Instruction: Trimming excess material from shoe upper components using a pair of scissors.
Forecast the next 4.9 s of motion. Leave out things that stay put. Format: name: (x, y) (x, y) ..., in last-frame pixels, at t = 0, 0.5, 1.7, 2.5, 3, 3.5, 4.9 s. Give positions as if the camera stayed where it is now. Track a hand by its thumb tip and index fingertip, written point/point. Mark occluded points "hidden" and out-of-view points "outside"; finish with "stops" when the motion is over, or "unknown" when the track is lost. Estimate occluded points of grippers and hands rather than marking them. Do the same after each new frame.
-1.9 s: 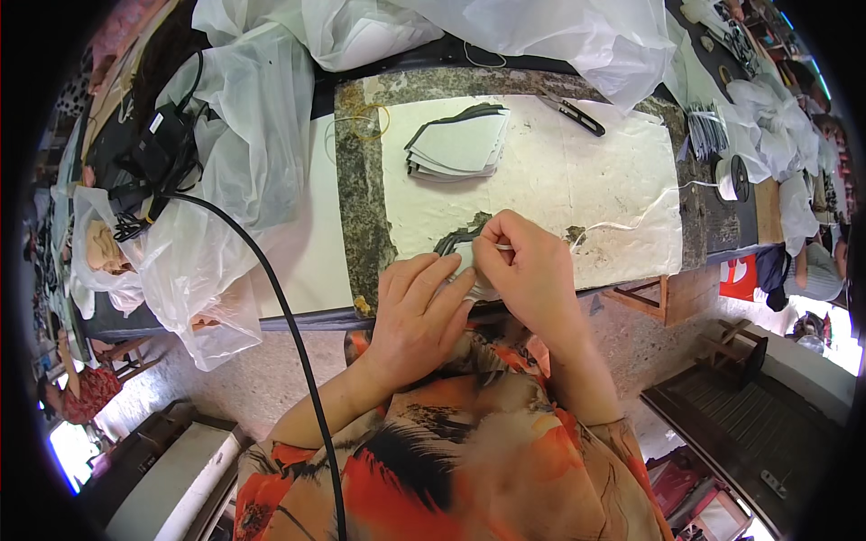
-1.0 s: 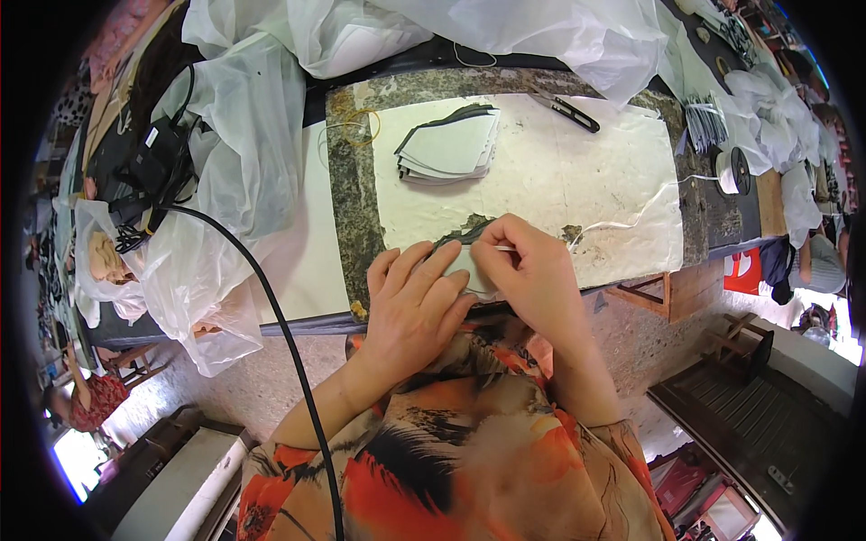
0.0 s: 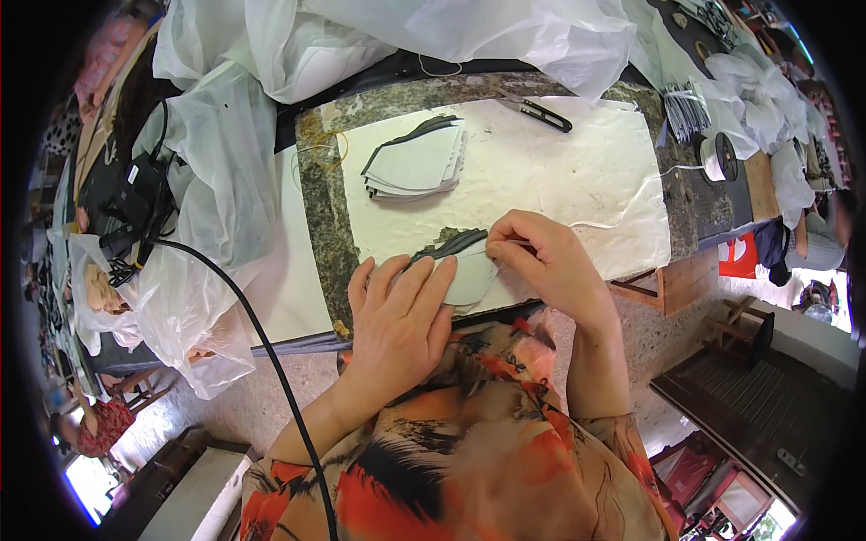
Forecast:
grey shoe piece with black edge: (463, 273) (464, 271) (465, 267) (467, 268) (469, 257) (490, 240) (469, 250)
stack of grey shoe pieces: (451, 280) (451, 280) (451, 280) (451, 280) (450, 286) (449, 283) (351, 234)
thin white tape: (609, 226) (619, 217) (618, 211) (633, 224) (632, 221) (630, 224) (626, 238)
left hand: (446, 311)/(449, 262) (444, 310)/(448, 260) (448, 309)/(450, 259) (447, 307)/(454, 252) (442, 309)/(446, 253) (459, 313)/(448, 235) (458, 264)/(450, 224)
right hand: (496, 244)/(499, 242) (491, 223)/(503, 242) (476, 230)/(493, 222) (475, 233)/(494, 227) (487, 224)/(503, 229) (530, 203)/(534, 220) (517, 241)/(517, 232)

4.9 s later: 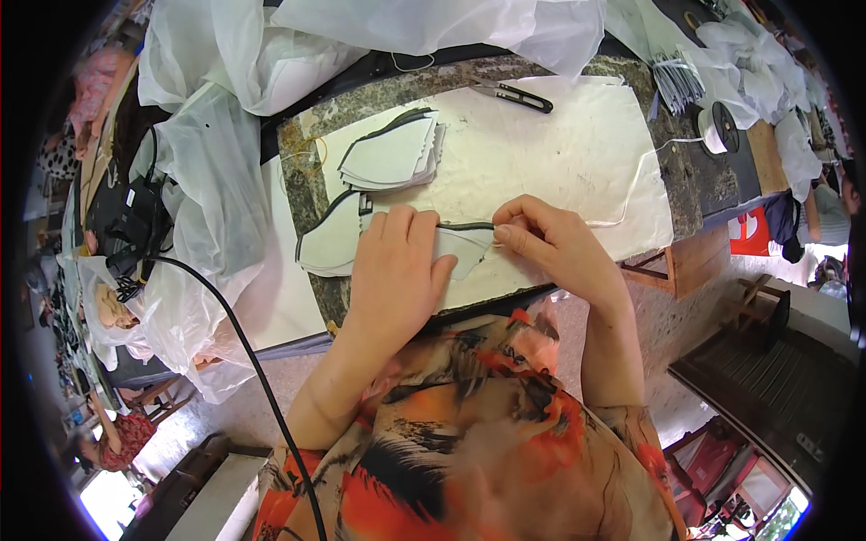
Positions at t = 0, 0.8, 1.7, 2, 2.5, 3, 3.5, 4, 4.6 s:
black thread snips: (517, 96) (535, 109) (484, 259) (478, 250) (492, 249) (493, 230) (493, 220) stops
grey shoe piece with black edge: (455, 246) (447, 271) (447, 278) (449, 282) (454, 280) (457, 274) stops
left hand: (445, 261)/(433, 222) (431, 272)/(431, 251) (423, 290)/(422, 264) (423, 300)/(430, 280) (424, 304)/(437, 274) (428, 306)/(452, 265) (441, 292)/(467, 252) (441, 287)/(470, 247) (442, 291)/(468, 254)
right hand: (503, 233)/(504, 225) (514, 126)/(518, 100) (486, 263)/(487, 251) (492, 263)/(490, 243) (498, 262)/(493, 240) (496, 243)/(496, 227) (492, 234)/(504, 225) stops

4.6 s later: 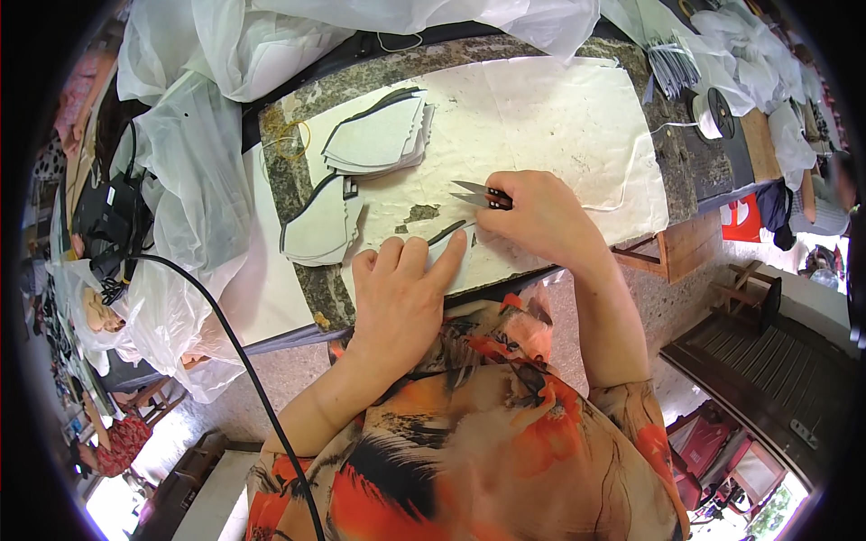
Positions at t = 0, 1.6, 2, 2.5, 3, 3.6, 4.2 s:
black thread snips: (486, 197) (486, 230) (506, 256) (506, 258) (526, 247) (481, 267) (455, 256)
grey shoe piece with black edge: (451, 253) (444, 275) (446, 286) (443, 314) (417, 288) (406, 292) (400, 309)
thin white tape: (609, 208) (600, 209) (600, 208) (608, 206) (611, 205) (572, 206) (553, 209)
left hand: (433, 274)/(460, 235) (446, 293)/(418, 245) (451, 299)/(428, 266) (435, 297)/(437, 232) (412, 258)/(421, 247) (405, 266)/(419, 249) (400, 277)/(419, 262)
right hand: (483, 215)/(500, 209) (474, 239)/(480, 213) (490, 274)/(497, 256) (479, 287)/(479, 277) (515, 240)/(504, 234) (469, 278)/(476, 271) (457, 268)/(456, 251)

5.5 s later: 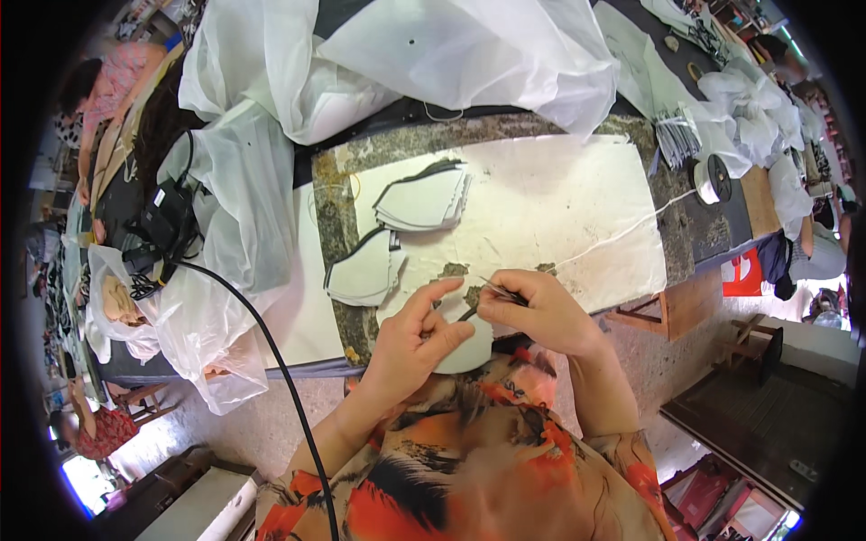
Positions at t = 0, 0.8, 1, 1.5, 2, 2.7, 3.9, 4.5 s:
black thread snips: (503, 293) (560, 244) (584, 179) (479, 252) (443, 261) (435, 323) (473, 370) (522, 305)
grey shoe piece with black edge: (463, 342) (498, 275) (520, 198) (508, 191) stops
grey shoe piece with black edge: hidden hidden (367, 266) (373, 271) (376, 278) (397, 326) (474, 299) (463, 308)
thin white tape: (609, 239) (609, 239) (609, 239) (550, 207) (525, 206) (508, 230) (563, 266) (561, 265)
left hand: (466, 327)/(457, 281) (417, 318)/(406, 273) (372, 288)/(345, 246) (376, 295)/(351, 259) (353, 271)/(359, 258) (356, 254)/(356, 262) (464, 329)/(471, 322) (438, 340)/(441, 325)
right hand: (482, 311)/(490, 312) (532, 247)/(533, 255) (554, 182)/(555, 184) (452, 257)/(446, 223) (422, 258)/(423, 244) (415, 317)/(397, 308) (474, 367)/(460, 358) (479, 317)/(480, 317)

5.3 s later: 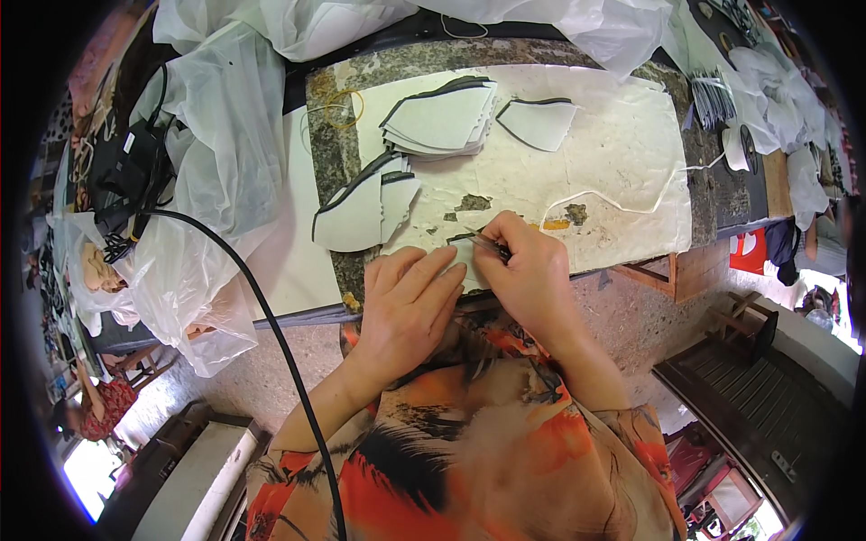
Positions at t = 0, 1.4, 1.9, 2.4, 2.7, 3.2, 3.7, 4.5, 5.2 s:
black thread snips: (492, 243) (531, 215) (539, 208) (534, 210) (545, 220) (532, 242) (526, 252) (491, 219) (535, 220)
grey shoe piece with black edge: (467, 262) (493, 252) (501, 251) (503, 249) (501, 254) (496, 267) (479, 275) (457, 285) (470, 281)
thin white tape: (622, 207) (645, 210) (646, 209) (648, 213) (647, 214) (649, 210) (647, 210) (643, 192) (657, 183)
left hand: (454, 292)/(459, 268) (464, 281)/(484, 238) (475, 277)/(503, 228) (496, 272)/(496, 218) (493, 282)/(481, 242) (487, 295)/(481, 249) (494, 286)/(481, 253) (465, 248)/(471, 234) (476, 249)/(478, 229)
right hand: (479, 251)/(490, 240) (520, 219)/(532, 212) (530, 212)/(542, 210) (527, 214)/(543, 210) (527, 226)/(538, 209) (518, 252)/(523, 236) (511, 277)/(506, 252) (508, 222)/(497, 226) (508, 224)/(510, 239)

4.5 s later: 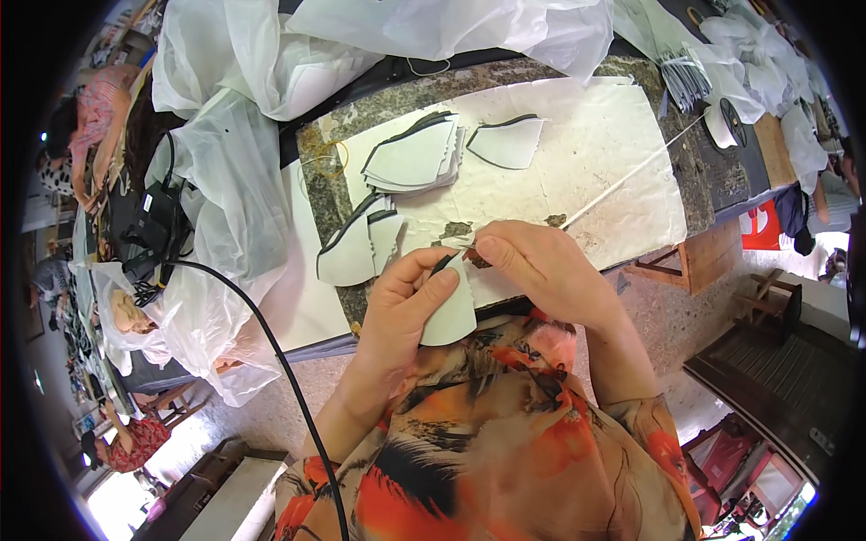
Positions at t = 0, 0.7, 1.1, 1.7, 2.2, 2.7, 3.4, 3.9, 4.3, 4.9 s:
black thread snips: (471, 242) (512, 236) (598, 151) (600, 159) (439, 245) (507, 245) (465, 309) (470, 263) (477, 259) (478, 257)
grey shoe piece with black edge: (448, 306) (459, 302) (519, 189) (507, 143) stops
grey shoe piece with black edge: hidden hidden hidden (360, 247) (397, 268) (464, 268) (459, 263) (454, 286) stops
thin white tape: (609, 191) (622, 179) (656, 155) (671, 152) (578, 186) (585, 159) (593, 227) (596, 222) stops
left hand: (450, 272)/(457, 257) (462, 272)/(464, 252) (437, 290)/(410, 245) (368, 283)/(343, 235) (390, 287)/(384, 243) (457, 317)/(459, 285) (433, 312)/(438, 293) (450, 325)/(454, 298) stops
right hand: (483, 243)/(480, 247) (484, 244)/(493, 258) (563, 159)/(563, 173) (557, 162)/(556, 148) (419, 258)/(426, 244) (500, 254)/(492, 236) (461, 331)/(452, 309) (462, 271)/(468, 261) (468, 265)/(479, 257) (471, 267)/(479, 258)

